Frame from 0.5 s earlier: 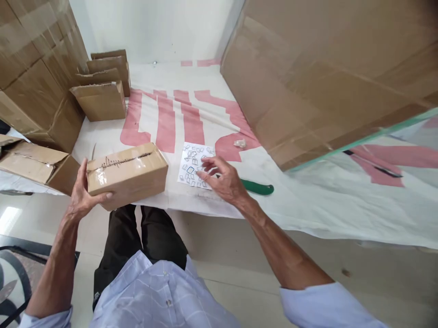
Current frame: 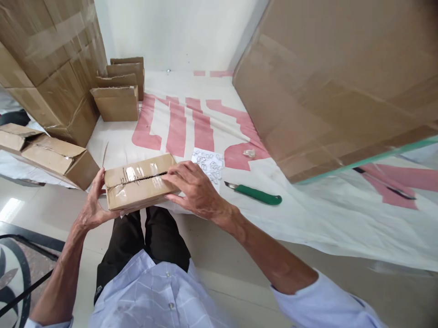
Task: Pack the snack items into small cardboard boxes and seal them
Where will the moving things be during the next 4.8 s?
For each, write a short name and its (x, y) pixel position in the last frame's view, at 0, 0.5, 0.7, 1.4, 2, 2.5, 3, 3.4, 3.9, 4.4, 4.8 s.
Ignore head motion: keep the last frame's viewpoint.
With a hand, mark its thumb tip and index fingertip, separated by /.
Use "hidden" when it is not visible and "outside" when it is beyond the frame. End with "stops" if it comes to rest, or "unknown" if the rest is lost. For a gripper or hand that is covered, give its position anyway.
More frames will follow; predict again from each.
small cardboard box: (140, 183) (146, 189) (146, 189) (148, 190) (145, 195) (144, 194) (158, 192) (146, 192) (146, 192) (150, 204) (157, 206)
green utility knife: (255, 193) (255, 193) (255, 193) (243, 191) (142, 196) (147, 188) (181, 190) (231, 170) (219, 202) stops
purple soft packet: hidden hidden hidden hidden hidden hidden hidden (140, 181) (146, 182) (148, 195) (150, 197)
left hand: (124, 213)/(103, 168) (126, 218)/(109, 176) (127, 218)/(110, 191) (124, 218)/(111, 197) (126, 220)/(119, 191) (125, 219)/(120, 191) (126, 218)/(124, 189) (124, 218)/(114, 178) (126, 218)/(115, 175) (128, 220)/(115, 178) (129, 225)/(119, 178)
right hand: (165, 194)/(158, 181) (169, 198)/(158, 185) (171, 198)/(161, 185) (242, 194)/(243, 192) (153, 193)/(147, 192) (158, 183)/(170, 186) (194, 186)/(203, 191) (228, 172)/(228, 174) (170, 188)/(165, 179) (158, 214)/(155, 218) (159, 193)/(158, 195)

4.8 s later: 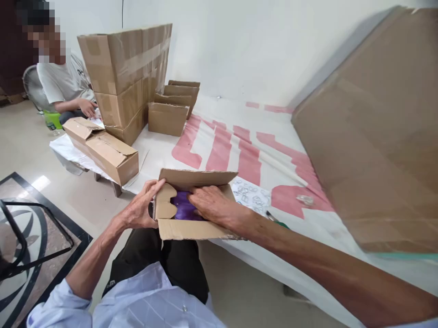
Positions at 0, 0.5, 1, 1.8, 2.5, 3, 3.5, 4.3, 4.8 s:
small cardboard box: (192, 217) (193, 214) (190, 197) (201, 192) (201, 192) (201, 192) (201, 189) (173, 148) (173, 123)
purple soft packet: (185, 206) (185, 206) (206, 167) (201, 116) (188, 137) (229, 66) (183, 134) hidden hidden
left hand: (163, 225)/(166, 178) (164, 223)/(169, 178) (164, 206)/(165, 161) (194, 114)/(182, 103) (185, 126)/(176, 139) (206, 71)/(207, 56) (172, 143)/(176, 128) (180, 174)/(175, 174) (175, 144)/(169, 147)
right hand: (197, 206)/(193, 207) (192, 205)/(186, 204) (221, 160)/(214, 164) (238, 106)/(211, 110) (196, 122)/(191, 136) (227, 92)/(247, 48) (215, 178)/(212, 166) (193, 138)/(191, 139) (273, 170)/(268, 171)

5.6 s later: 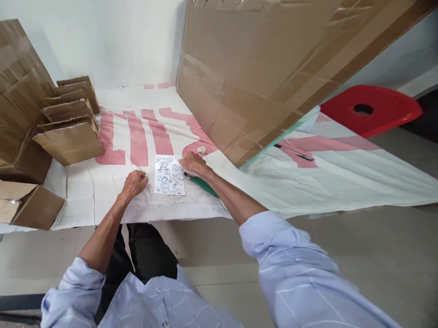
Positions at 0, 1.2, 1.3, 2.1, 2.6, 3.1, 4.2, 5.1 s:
white sheet with drawn labels: (169, 175) (166, 172) (166, 173) (165, 180) (164, 180) (149, 179) (124, 194) (122, 203)
left hand: (145, 181)/(148, 182) (152, 177)/(152, 174) (152, 176)/(153, 174) (154, 185)/(150, 183) (151, 185)/(149, 179) (141, 182)/(136, 180) (114, 199)/(107, 196) (109, 208)/(105, 205)
right hand: (180, 163)/(183, 165) (172, 163)/(175, 161) (171, 163)/(174, 161) (165, 167)/(169, 166) (165, 167)/(169, 166) (167, 163)/(168, 166) (150, 195)/(150, 195) (148, 201)/(147, 206)

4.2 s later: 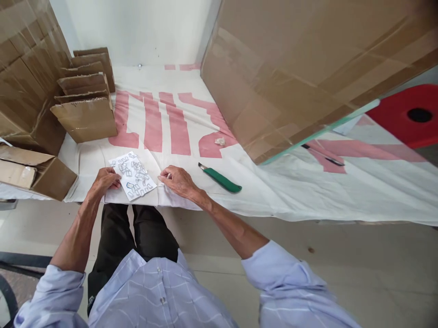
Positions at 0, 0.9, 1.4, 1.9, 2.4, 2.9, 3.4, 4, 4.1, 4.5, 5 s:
white sheet with drawn labels: (133, 176) (130, 184) (127, 185) (127, 186) (126, 185) (127, 186) (129, 198) (122, 203) (121, 207) (75, 247) outside
left hand: (123, 179)/(117, 176) (118, 187)/(114, 183) (120, 189)/(117, 186) (121, 190)/(117, 187) (120, 189)/(117, 186) (116, 193)/(112, 190) (117, 197)/(111, 196) (110, 205)/(108, 202) (108, 209)/(106, 207) (51, 250)/(57, 241) outside
right hand: (159, 179)/(159, 180) (157, 185)/(155, 189) (129, 191)/(126, 195) (129, 189)/(130, 196) (128, 183)/(127, 187) (135, 175)/(139, 183) (131, 186)/(142, 190) (133, 194)/(134, 196) (132, 196)/(132, 198) (119, 205)/(121, 202) (118, 204)/(123, 200)

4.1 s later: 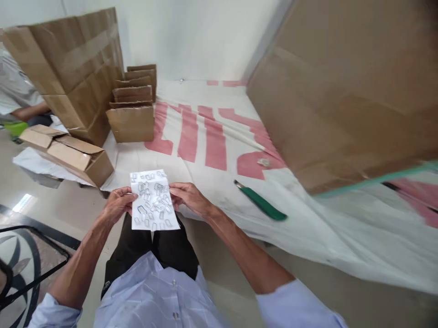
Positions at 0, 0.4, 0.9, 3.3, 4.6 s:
white sheet with drawn labels: (153, 200) (114, 221) (51, 180) hidden hidden
left hand: (143, 199)/(140, 197) (98, 217)/(100, 212) (42, 185)/(38, 185) (71, 123)/(71, 125) (68, 127)/(67, 122)
right hand: (167, 192)/(164, 195) (155, 196)/(153, 196) (151, 197)/(154, 196) (153, 189)/(156, 195) (150, 194)/(154, 197)

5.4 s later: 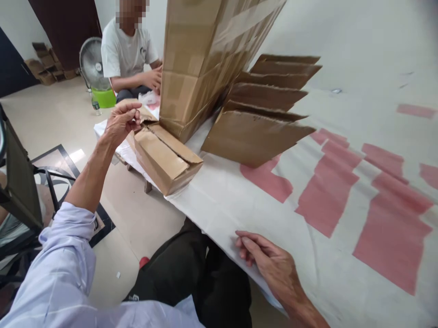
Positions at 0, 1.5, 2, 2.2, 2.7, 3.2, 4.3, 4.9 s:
small white label scrap: (118, 274) (118, 274) (127, 259) (131, 252) (142, 231) (168, 256) (209, 286) (224, 292)
left hand: (137, 108)/(140, 106) (125, 270)/(123, 272) (128, 267)/(126, 268) unknown
right hand: (235, 234)/(234, 234) (191, 219)/(204, 196) (189, 218)/(206, 199) (187, 216)/(203, 198) (181, 205)/(187, 197) (168, 254)/(165, 250) (199, 275)/(191, 275) (212, 274)/(208, 279)

